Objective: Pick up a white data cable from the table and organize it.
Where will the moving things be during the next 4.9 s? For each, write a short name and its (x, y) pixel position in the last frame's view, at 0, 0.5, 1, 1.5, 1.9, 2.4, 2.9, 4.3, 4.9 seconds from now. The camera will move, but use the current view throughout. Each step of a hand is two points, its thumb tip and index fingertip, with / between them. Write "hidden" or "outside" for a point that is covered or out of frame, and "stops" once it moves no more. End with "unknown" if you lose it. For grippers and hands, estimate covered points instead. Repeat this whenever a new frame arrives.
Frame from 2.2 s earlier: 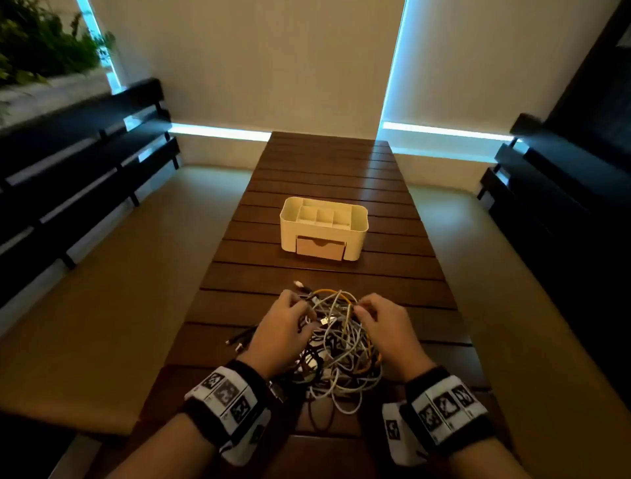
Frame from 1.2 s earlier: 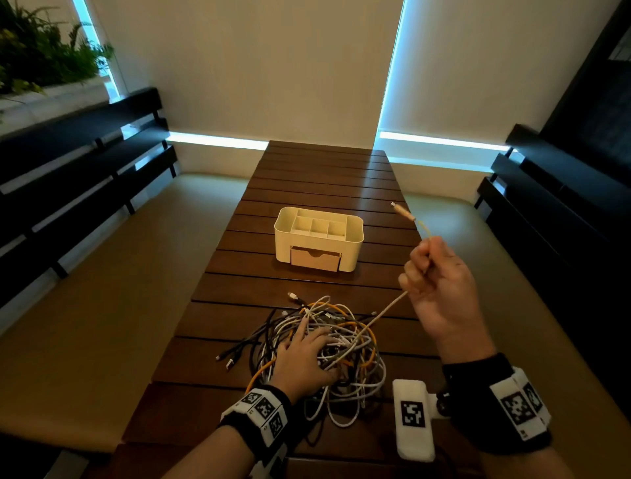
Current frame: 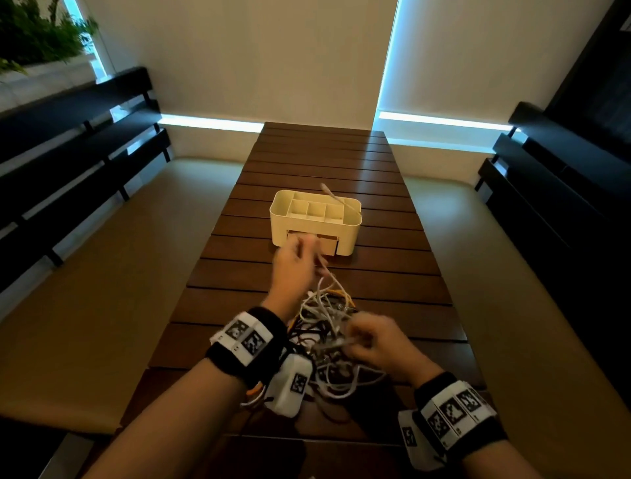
white data cable: (325, 269) (347, 209) (356, 265) (355, 265) (311, 271) (292, 217) (282, 249) (347, 234) (383, 251)
left hand: (310, 236)/(319, 245) (335, 195)/(347, 200) (317, 271)/(344, 278) (346, 324)/(354, 324) (331, 294)/(342, 291) (310, 227)/(325, 222) (360, 303)/(358, 281) (302, 223)/(319, 255) (340, 273)/(346, 298)
right hand: (343, 350)/(347, 343) (341, 331)/(336, 320) (350, 294)/(345, 306) (354, 244)/(343, 247) (324, 330)/(338, 335) (347, 353)/(341, 349) (354, 306)/(348, 312) (337, 283)/(344, 237) (390, 238)/(379, 256)

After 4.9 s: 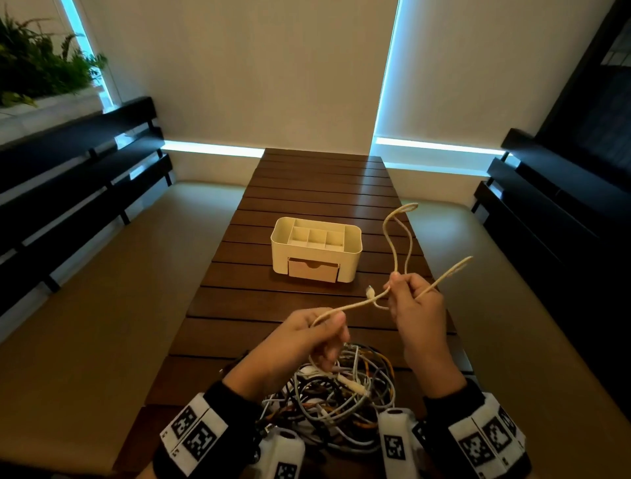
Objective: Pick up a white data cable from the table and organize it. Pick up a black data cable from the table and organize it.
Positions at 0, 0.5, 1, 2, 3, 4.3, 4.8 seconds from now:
white data cable: (386, 288) (350, 328) (338, 294) (312, 325) (332, 367) (345, 361) (312, 322)
left hand: (344, 311)/(351, 337) (244, 238)/(274, 249) (315, 275)/(314, 299) (135, 218)/(176, 232) (333, 344)/(335, 338) (348, 309)/(341, 323) (242, 210)/(257, 256)
right hand: (392, 272)/(383, 290) (402, 331)/(418, 341) (332, 327)/(316, 292) (443, 363)/(445, 368) (337, 346)/(341, 349) (347, 300)/(341, 274) (336, 379)/(332, 381)

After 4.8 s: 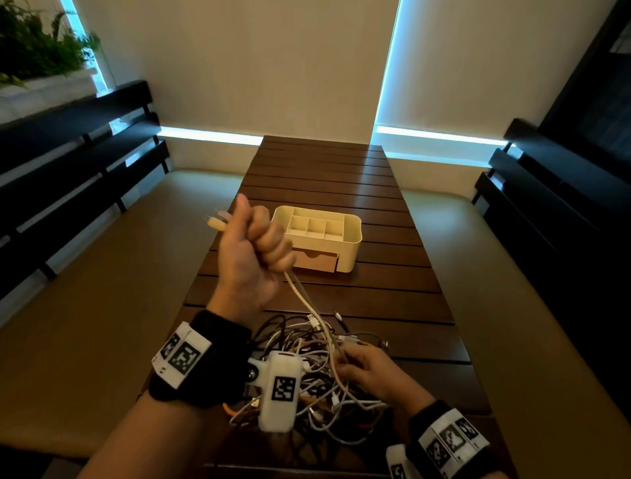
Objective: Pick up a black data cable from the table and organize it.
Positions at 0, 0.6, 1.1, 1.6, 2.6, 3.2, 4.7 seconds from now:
white data cable: (311, 311) (356, 355) (347, 351) (340, 348) (385, 361) (373, 350) (373, 370)
left hand: (240, 196)/(254, 243) (360, 337)/(367, 335) (352, 295)/(360, 308) (349, 275)/(362, 291) (344, 339)/(343, 327) (361, 318)/(368, 327) (363, 351)/(356, 351)
right hand: (334, 369)/(330, 370) (352, 310)/(357, 302) (344, 345)/(335, 344) (343, 338)/(339, 339) (420, 278)/(414, 280) (355, 331)/(346, 333) (380, 309)/(374, 312)

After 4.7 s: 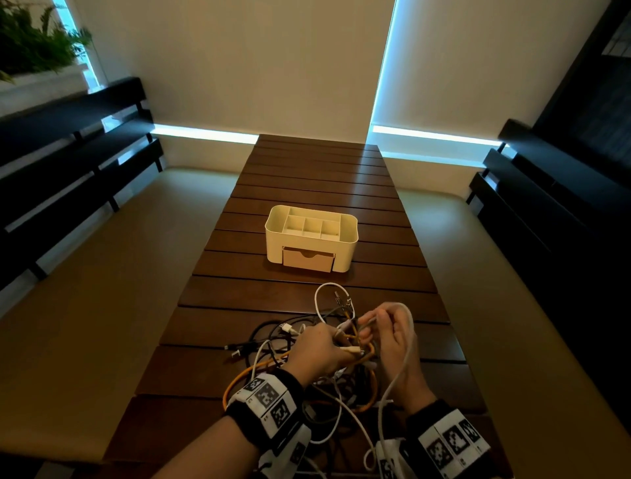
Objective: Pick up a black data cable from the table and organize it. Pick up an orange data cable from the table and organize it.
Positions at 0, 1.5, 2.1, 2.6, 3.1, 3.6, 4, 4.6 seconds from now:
white data cable: (370, 370) (361, 381) (327, 353) (319, 376) (307, 364) (372, 294) (392, 267) (379, 333)
left hand: (360, 352)/(352, 351) (344, 323)/(331, 304) (317, 251)/(312, 295) (245, 278)/(254, 293) (285, 312)/(294, 331) (299, 313)/(296, 287) (287, 313)/(288, 303) (349, 327)/(368, 351)
right hand: (376, 310)/(370, 313) (387, 299)/(398, 292) (306, 350)/(295, 334) (367, 447)/(358, 422) (311, 333)/(311, 338) (453, 243)/(441, 242) (537, 224)/(523, 224) (436, 264)/(427, 270)

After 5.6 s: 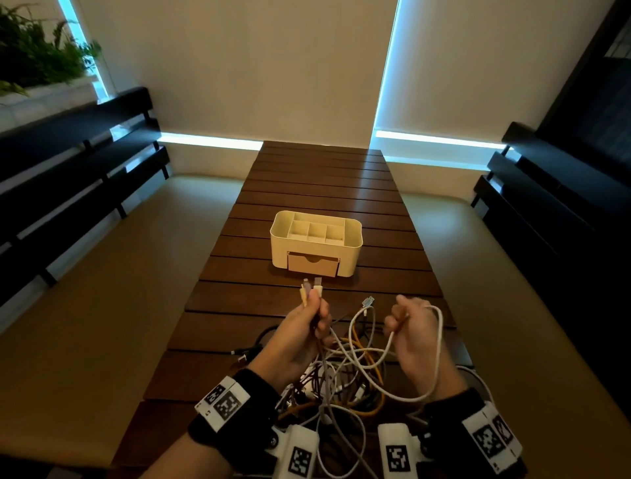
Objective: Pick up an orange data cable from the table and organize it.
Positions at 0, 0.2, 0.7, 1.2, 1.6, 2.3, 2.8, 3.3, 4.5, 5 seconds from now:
white data cable: (360, 360) (364, 337) (340, 372) (369, 356) (395, 379) (306, 406) (328, 415) (348, 382) (376, 337) (378, 327)
left hand: (314, 288)/(327, 312) (290, 282)/(300, 312) (320, 310)/(311, 317) (343, 367)/(329, 333) (318, 327)/(326, 335) (267, 310)/(270, 333) (307, 343)/(316, 370) (320, 354)/(326, 388) (289, 308)/(297, 308) (309, 300)/(321, 306)
right hand: (397, 297)/(404, 305) (414, 314)/(422, 314) (397, 313)/(396, 303) (404, 291)/(401, 295) (449, 273)/(443, 282) (324, 429)/(331, 437) (350, 387)/(327, 387) (359, 286)/(352, 287) (463, 218)/(447, 220) (384, 249)/(386, 246)

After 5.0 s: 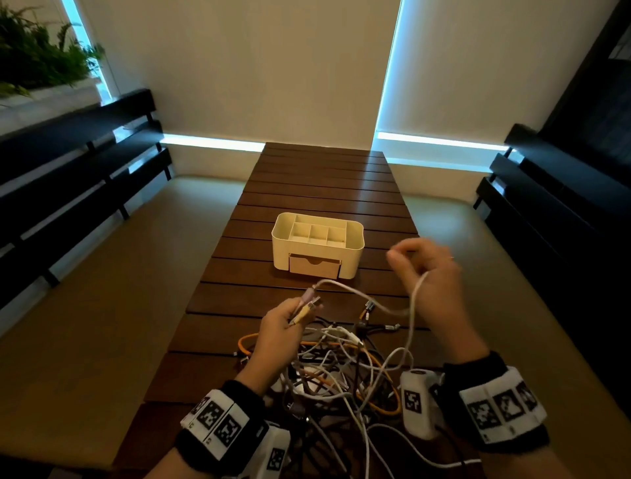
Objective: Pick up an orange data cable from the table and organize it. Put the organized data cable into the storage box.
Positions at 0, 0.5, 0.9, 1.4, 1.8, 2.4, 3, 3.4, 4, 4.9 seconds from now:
white data cable: (380, 331) (353, 333) (379, 321) (392, 356) (340, 366) (333, 380) (335, 378) (338, 378) (339, 418) (324, 334)
left hand: (311, 303)/(322, 309) (325, 313)/(327, 318) (326, 361)/(322, 360) (293, 318)/(304, 339) (299, 301)/(320, 322) (288, 295)/(299, 298) (271, 282)/(284, 287) (268, 271)/(279, 277) (282, 271)/(289, 280) (170, 213)/(187, 226)
right hand: (386, 252)/(388, 249) (326, 303)/(320, 294) (431, 222)/(411, 232) (471, 216)/(452, 222) (315, 347)/(312, 348) (366, 425)/(373, 438) (391, 427)/(400, 444) (398, 432)/(407, 446) (460, 399)/(413, 373) (414, 415)/(416, 423)

